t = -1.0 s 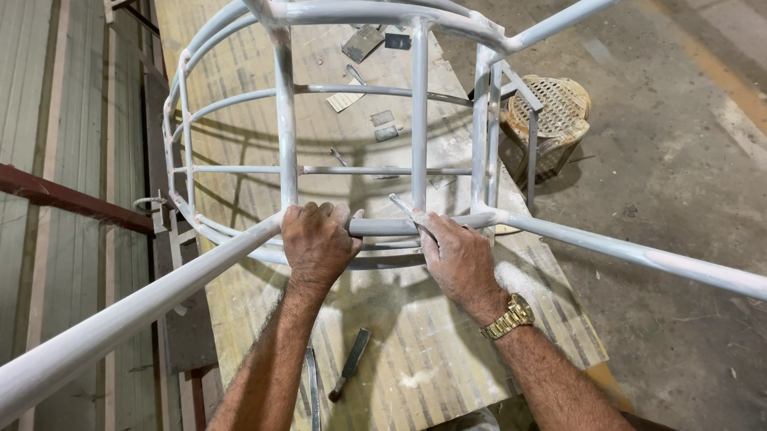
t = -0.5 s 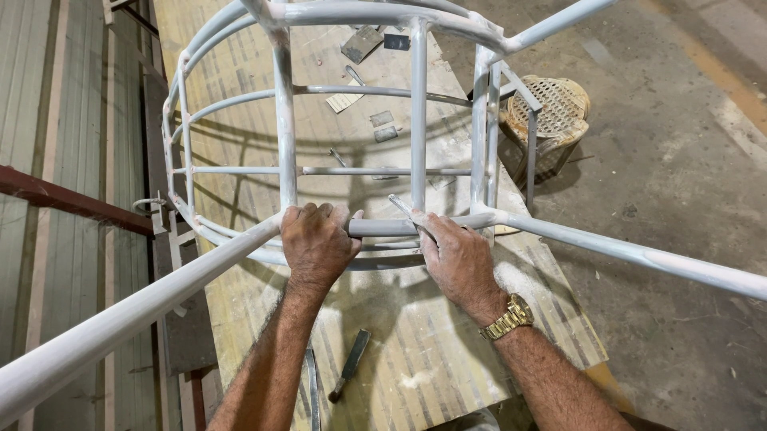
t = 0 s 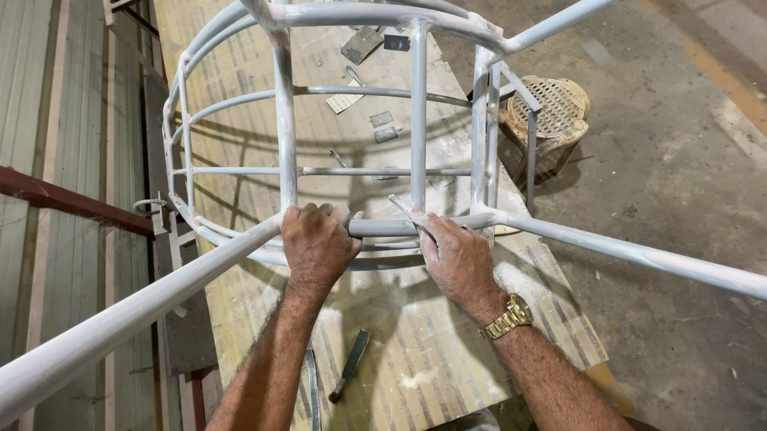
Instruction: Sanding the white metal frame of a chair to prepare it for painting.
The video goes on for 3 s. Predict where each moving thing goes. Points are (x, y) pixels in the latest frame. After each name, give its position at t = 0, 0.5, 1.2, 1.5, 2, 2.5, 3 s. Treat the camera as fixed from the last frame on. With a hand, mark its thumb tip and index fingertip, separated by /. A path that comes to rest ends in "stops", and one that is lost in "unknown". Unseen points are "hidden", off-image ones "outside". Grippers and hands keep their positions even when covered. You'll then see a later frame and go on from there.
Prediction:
thin metal sanding file: (404, 207) (395, 202) (402, 195) (409, 194) (423, 216) (410, 201) (426, 207)
left hand: (360, 219)/(339, 226) (356, 240)/(334, 237) (360, 238)/(335, 230) (365, 241)/(340, 234) (364, 242)/(339, 234) (364, 233)/(343, 231) (366, 240)/(344, 234)
right hand: (423, 235)/(418, 212) (420, 219)/(412, 206) (413, 202)/(412, 196) (418, 200)/(423, 203) (430, 216)/(427, 210) (421, 204)/(428, 210) (425, 205)/(455, 218)

